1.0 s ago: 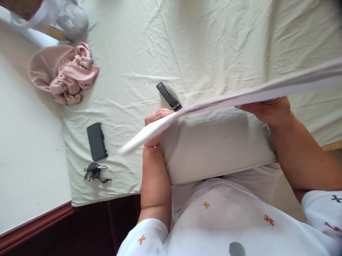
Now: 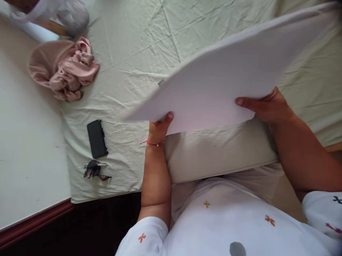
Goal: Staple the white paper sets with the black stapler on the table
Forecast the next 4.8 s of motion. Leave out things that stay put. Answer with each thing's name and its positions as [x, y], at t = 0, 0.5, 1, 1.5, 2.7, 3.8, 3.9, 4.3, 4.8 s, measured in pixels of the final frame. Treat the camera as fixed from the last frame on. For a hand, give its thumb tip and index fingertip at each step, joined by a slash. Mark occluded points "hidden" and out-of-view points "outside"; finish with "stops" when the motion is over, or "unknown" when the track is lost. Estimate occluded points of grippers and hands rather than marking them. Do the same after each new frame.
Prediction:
stack of white paper sheets: [219, 85] [214, 120] [220, 139] [224, 132] [229, 131] [230, 128] [230, 128] [231, 126] [226, 133]
right hand: [235, 102]/[237, 84] [276, 66]/[249, 80] [235, 116]/[228, 114] [230, 111]/[230, 112] [237, 103]/[235, 104] [239, 101]/[237, 103] [239, 101]/[237, 104] [237, 100]/[237, 103] [235, 105]/[235, 107]

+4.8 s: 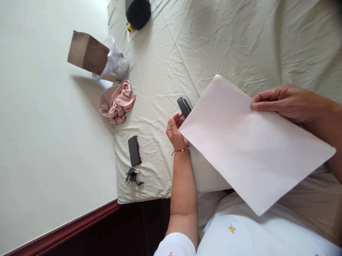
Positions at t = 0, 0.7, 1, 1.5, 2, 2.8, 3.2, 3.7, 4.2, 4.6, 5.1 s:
stack of white paper sheets: [243, 139] [226, 127] [229, 127] [231, 125] [231, 123] [230, 125] [229, 125] [229, 124] [227, 126] [225, 128] [211, 121]
left hand: [171, 118]/[178, 115] [189, 128]/[190, 140] [193, 129]/[192, 140] [189, 126]/[183, 123] [187, 126]/[186, 125] [190, 127]/[185, 125] [189, 127]/[189, 133] [189, 126]/[190, 130] [191, 127]/[192, 123] [191, 128]/[194, 124] [183, 127]/[183, 123]
right hand: [248, 109]/[250, 111] [241, 106]/[245, 111] [240, 107]/[250, 107] [242, 104]/[242, 107] [245, 102]/[240, 104] [245, 102]/[238, 105] [245, 102]/[238, 100] [245, 101]/[238, 99] [243, 105]/[240, 103] [241, 103]/[246, 104] [239, 104]/[236, 99]

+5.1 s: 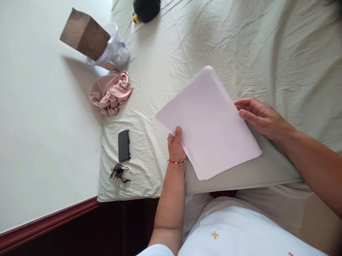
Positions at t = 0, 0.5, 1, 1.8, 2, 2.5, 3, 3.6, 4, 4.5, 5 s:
stack of white paper sheets: [207, 124] [206, 103] [215, 105] [220, 101] [219, 104] [219, 106] [217, 99] [242, 157] [235, 155] [239, 160] [239, 152]
left hand: [180, 127]/[179, 123] [175, 126]/[176, 122] [177, 129]/[172, 126] [185, 135]/[178, 130] [186, 136]/[178, 127] [186, 135]/[178, 128] [182, 131]/[177, 125] [192, 151]/[193, 146] [198, 152]/[196, 155] [202, 154]/[199, 155] [185, 132]/[186, 126]
right hand: [236, 112]/[234, 107] [232, 130]/[228, 112] [246, 119]/[256, 118] [240, 123]/[243, 109] [239, 129]/[239, 109] [237, 129]/[237, 112] [238, 128]/[237, 116] [270, 98]/[247, 125] [250, 126]/[240, 130] [236, 131]/[234, 131] [238, 127]/[243, 131]

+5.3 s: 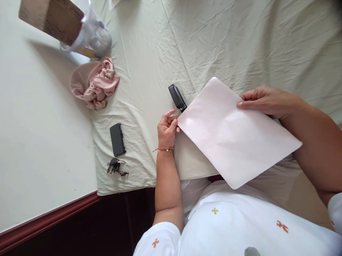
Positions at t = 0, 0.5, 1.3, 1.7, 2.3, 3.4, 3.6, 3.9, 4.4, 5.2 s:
stack of white paper sheets: [231, 130] [231, 128] [233, 125] [233, 124] [233, 128] [215, 116] stops
left hand: [179, 119]/[175, 112] [177, 118]/[173, 104] [176, 120]/[180, 106] [177, 122]/[181, 105] [180, 115]/[174, 103] [180, 118]/[179, 127] [181, 118]/[180, 126] [181, 119]/[179, 127] [181, 119]/[181, 123] [180, 118]/[172, 130]
right hand: [236, 107]/[235, 111] [237, 104]/[234, 106] [238, 103]/[240, 103] [238, 103]/[240, 105] [236, 106]/[234, 107] [231, 102]/[236, 104] [230, 103]/[239, 104] [231, 102]/[233, 105] [230, 104]/[230, 104] [231, 102]/[239, 104]

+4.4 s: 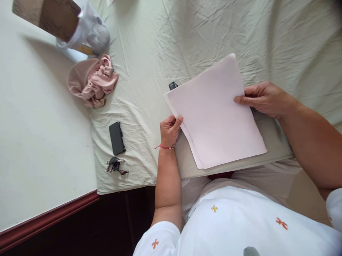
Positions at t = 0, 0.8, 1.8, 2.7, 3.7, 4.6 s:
stack of white paper sheets: [216, 114] [216, 116] [218, 113] [222, 115] [218, 120] [198, 79]
left hand: [182, 116]/[182, 121] [182, 116]/[172, 129] [180, 115]/[173, 128] [183, 116]/[182, 114] [180, 115]/[183, 109] [166, 113]/[171, 105]
right hand: [232, 101]/[232, 102] [233, 100]/[241, 101] [234, 97]/[234, 99] [235, 95]/[233, 100] [227, 103]/[229, 110] [228, 112]/[226, 94]

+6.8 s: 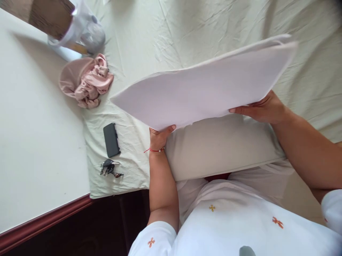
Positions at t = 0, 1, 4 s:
stack of white paper sheets: [200, 91] [197, 87] [194, 125]
left hand: [176, 126]/[168, 117] [172, 121]/[168, 113] [160, 132]/[145, 148]
right hand: [231, 116]/[233, 105] [246, 86]/[237, 97] [224, 114]/[222, 108]

